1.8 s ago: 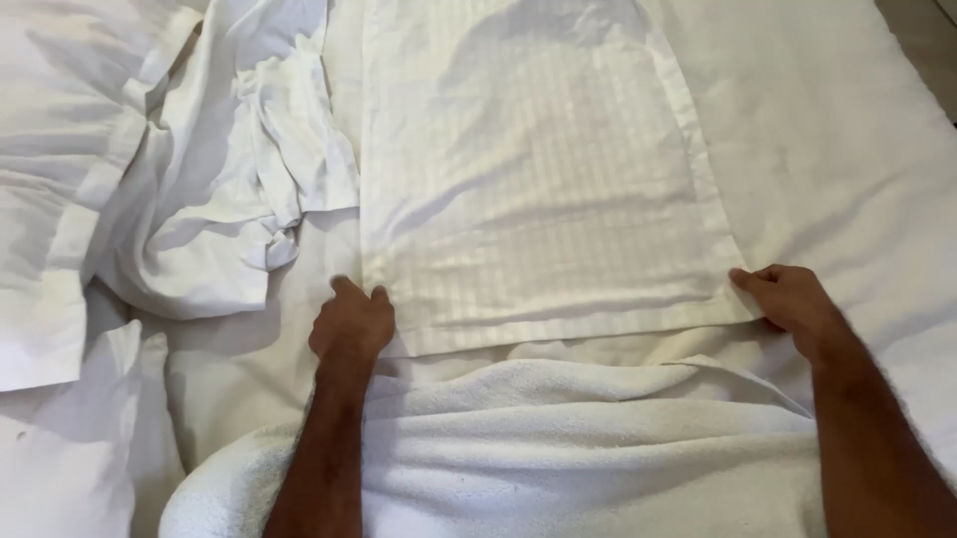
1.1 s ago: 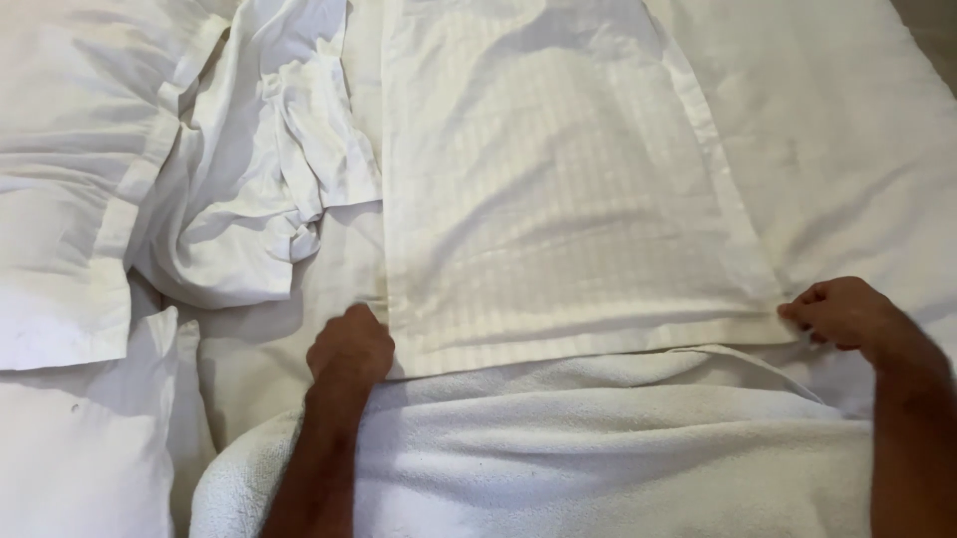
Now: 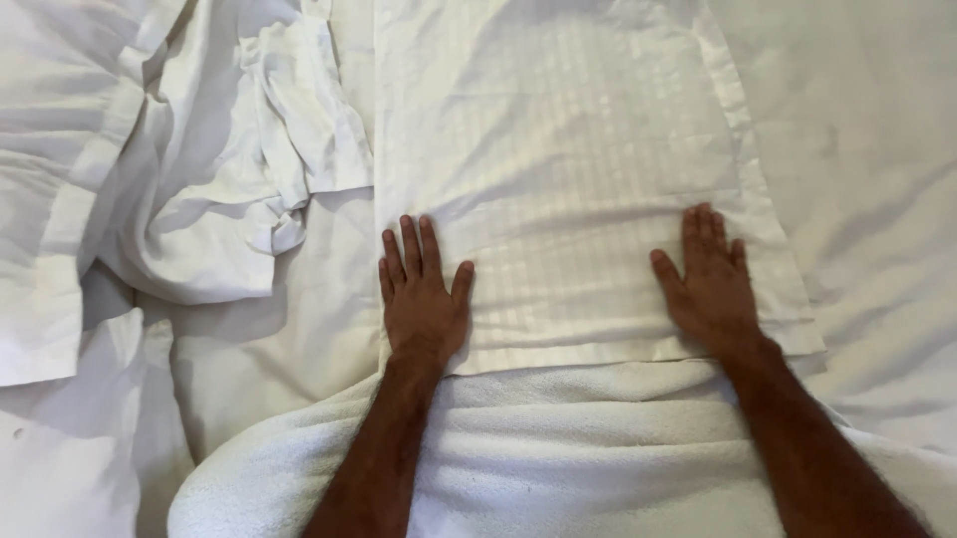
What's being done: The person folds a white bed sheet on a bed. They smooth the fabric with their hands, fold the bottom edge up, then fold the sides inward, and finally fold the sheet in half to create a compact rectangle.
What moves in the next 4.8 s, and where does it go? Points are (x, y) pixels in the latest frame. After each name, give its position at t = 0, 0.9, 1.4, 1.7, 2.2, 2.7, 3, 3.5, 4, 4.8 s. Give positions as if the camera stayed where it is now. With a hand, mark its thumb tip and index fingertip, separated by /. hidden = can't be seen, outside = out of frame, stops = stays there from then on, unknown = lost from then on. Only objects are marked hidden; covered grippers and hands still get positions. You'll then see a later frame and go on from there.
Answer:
white striped pillowcase-like sheet: (565, 161) (566, 146) (570, 142) (575, 156) (566, 148) (594, 194) (580, 192) (559, 138) stops
left hand: (470, 266)/(423, 218) (448, 283)/(399, 243) (448, 265)/(415, 222) (403, 290)/(369, 267) (362, 303)/(352, 312) (341, 394)/(324, 377) (352, 374)/(354, 381) (355, 220)/(372, 231) (341, 169)/(366, 179) (364, 253)/(363, 277)
right hand: (657, 253)/(694, 208) (751, 266)/(800, 241) (685, 258)/(713, 214) (767, 271)/(813, 241) (816, 293)/(822, 291) (920, 362)/(935, 315) (913, 343)/(894, 344) (871, 173)/(836, 203) (821, 123)/(797, 152) (775, 232)/(768, 253)

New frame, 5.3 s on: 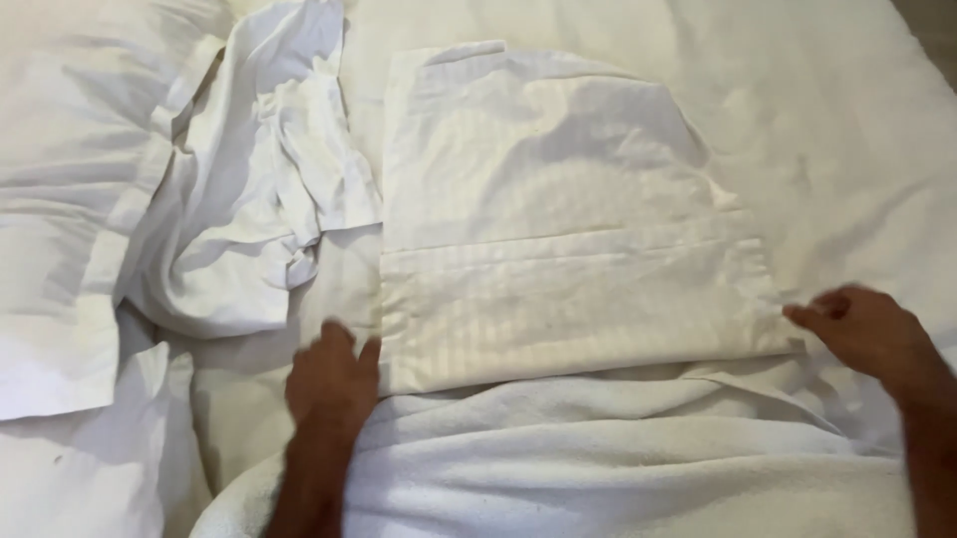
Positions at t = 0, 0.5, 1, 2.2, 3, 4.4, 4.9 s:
left hand: (382, 350)/(357, 353) (489, 309)/(470, 258) (461, 287)/(418, 243) (546, 342)/(533, 289) (501, 334)/(461, 285) (381, 317)/(364, 325) (357, 319)/(351, 325)
right hand: (788, 315)/(827, 315) (630, 284)/(642, 236) (633, 276)/(667, 226) (549, 360)/(559, 299) (602, 346)/(640, 289) (742, 266)/(774, 246) (809, 294)/(814, 313)

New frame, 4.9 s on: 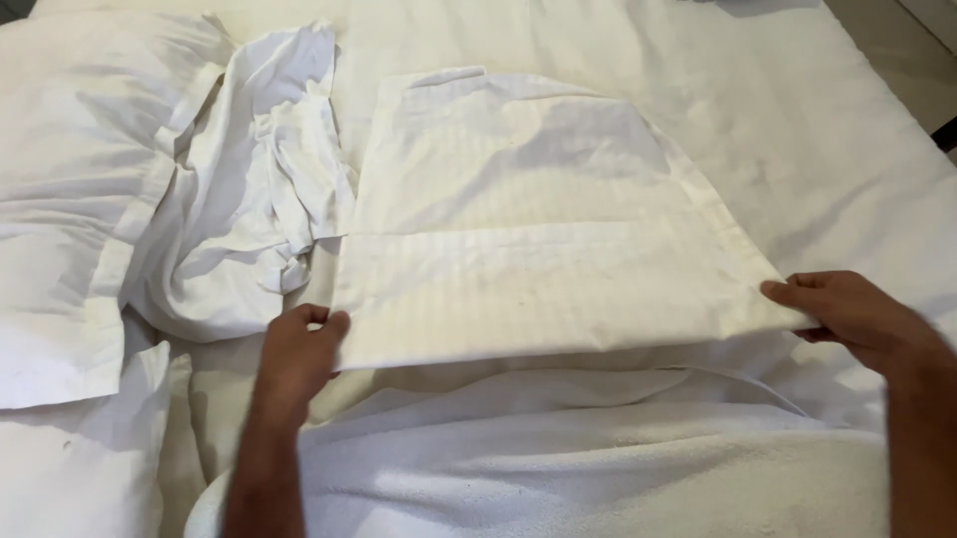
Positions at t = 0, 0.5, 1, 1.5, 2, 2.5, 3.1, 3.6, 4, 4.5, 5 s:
white striped pillowcase-like sheet: (531, 217) (529, 280) (528, 265) (527, 257) (515, 265) (520, 269) (522, 273) (525, 273) (522, 267) (529, 273) (532, 276)
left hand: (345, 314)/(340, 322) (339, 354)/(307, 360) (377, 181)/(354, 163) (358, 123)/(353, 123) (343, 133)/(330, 143) (419, 145)/(412, 116) (422, 159)/(441, 121) (423, 165)/(442, 130) (437, 140)/(444, 121) (453, 161)/(460, 154) (458, 144)/(465, 134)
right hand: (767, 286)/(775, 304) (757, 312)/(785, 327) (638, 127)/(639, 142) (610, 140)/(607, 139) (661, 112)/(650, 123) (635, 122)/(630, 121) (616, 119)/(621, 122) (645, 87)/(637, 105) (613, 103)/(604, 101) (618, 87)/(619, 90) (602, 101)/(603, 101)

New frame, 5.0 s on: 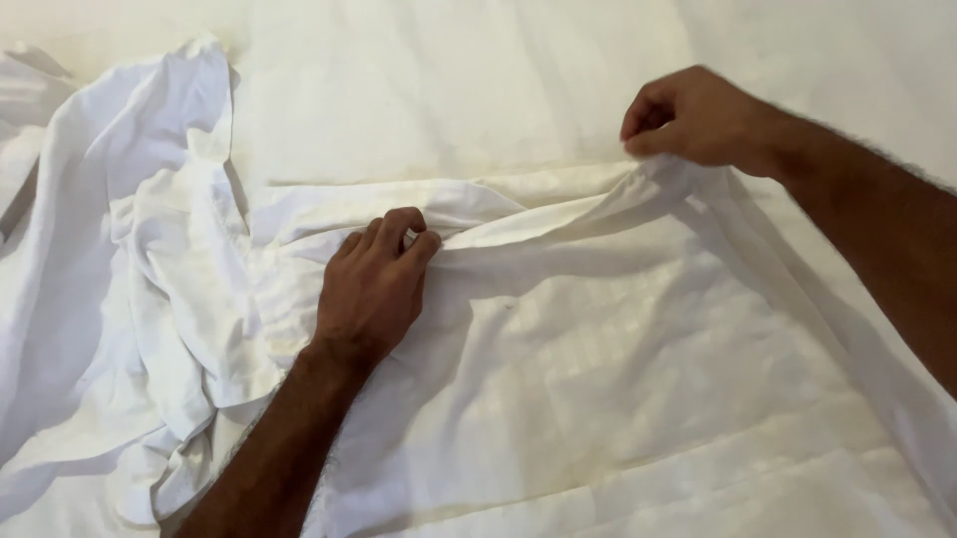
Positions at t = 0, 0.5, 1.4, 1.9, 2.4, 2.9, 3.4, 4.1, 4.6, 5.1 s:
white striped pillowcase-like sheet: (553, 415) (543, 399) (547, 389) (526, 398) (526, 398) (541, 382) (548, 367) (550, 386) (552, 392) (547, 384)
left hand: (421, 258)/(430, 242) (327, 185)/(297, 145) (349, 190)/(345, 162) (310, 296)/(269, 237) outside/(346, 512) outside outside outside/(347, 519) outside/(400, 506) outside/(317, 535)
right hand: (636, 149)/(634, 145) (683, 69)/(682, 94) (650, 119)/(651, 59) (709, 209)/(724, 163) outside outside/(837, 477) (894, 507)/(898, 495) (781, 515)/(790, 424) (748, 522)/(755, 421) (770, 499)/(811, 411)

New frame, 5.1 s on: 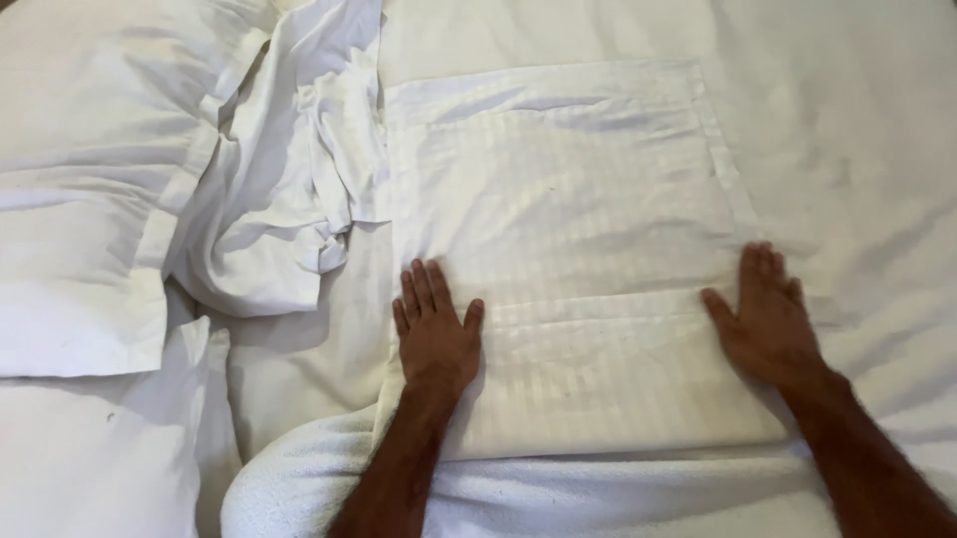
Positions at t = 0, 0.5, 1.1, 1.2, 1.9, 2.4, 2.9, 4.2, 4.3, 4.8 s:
left hand: (476, 302)/(427, 262) (492, 324)/(457, 280) (498, 329)/(461, 280) (486, 322)/(439, 277) (464, 301)/(413, 267) (446, 290)/(401, 264) (402, 282)/(389, 290) (491, 243)/(475, 199) (485, 240)/(468, 198) (517, 216)/(502, 172)
right hand: (707, 293)/(745, 248) (654, 326)/(672, 274) (673, 319)/(694, 269) (683, 313)/(708, 266) (695, 296)/(718, 254) (682, 294)/(707, 248) (687, 292)/(710, 249) (655, 234)/(678, 184) (660, 229)/(683, 181) (636, 206)/(654, 159)

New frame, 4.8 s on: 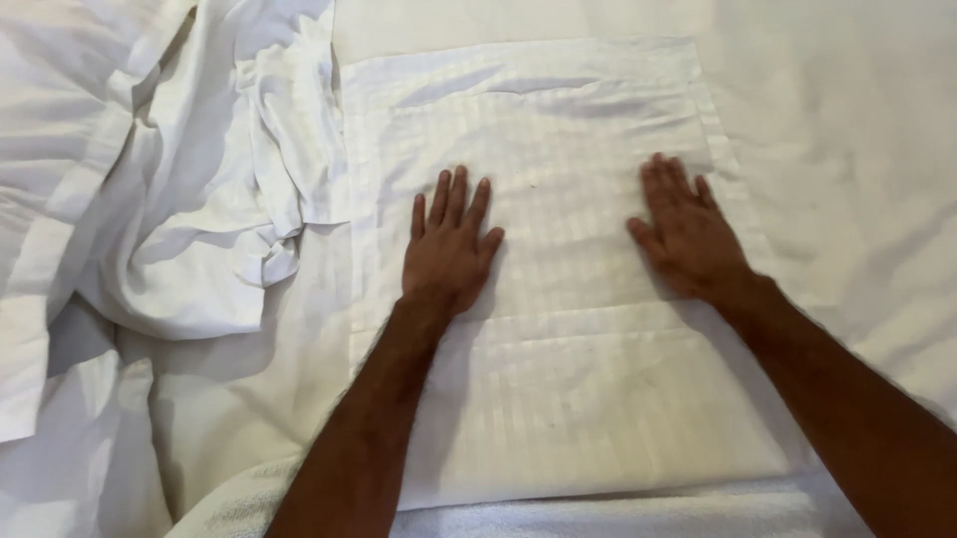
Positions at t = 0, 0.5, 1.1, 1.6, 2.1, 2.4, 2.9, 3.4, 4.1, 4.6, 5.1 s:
white striped pillowcase-like sheet: (553, 263) (548, 266) (545, 267) (551, 273) (575, 279) (575, 279) (575, 279) (577, 277) (583, 350) (588, 444) (555, 407)
left hand: (500, 231)/(483, 178) (465, 212)/(441, 163) (460, 188)/(439, 141) (428, 237)/(402, 190) (499, 329)/(440, 262) (468, 366)/(416, 298) (391, 376)/(324, 343) (386, 384)/(326, 353) (311, 485)/(272, 426) (413, 378)/(373, 338) (419, 294)/(389, 233)
right hand: (635, 220)/(657, 165) (639, 203)/(667, 151) (630, 178)/(650, 131) (670, 219)/(689, 170) (711, 333)/(717, 271) (717, 347)/(727, 288) (796, 351)/(814, 319) (796, 360)/(813, 350) unknown

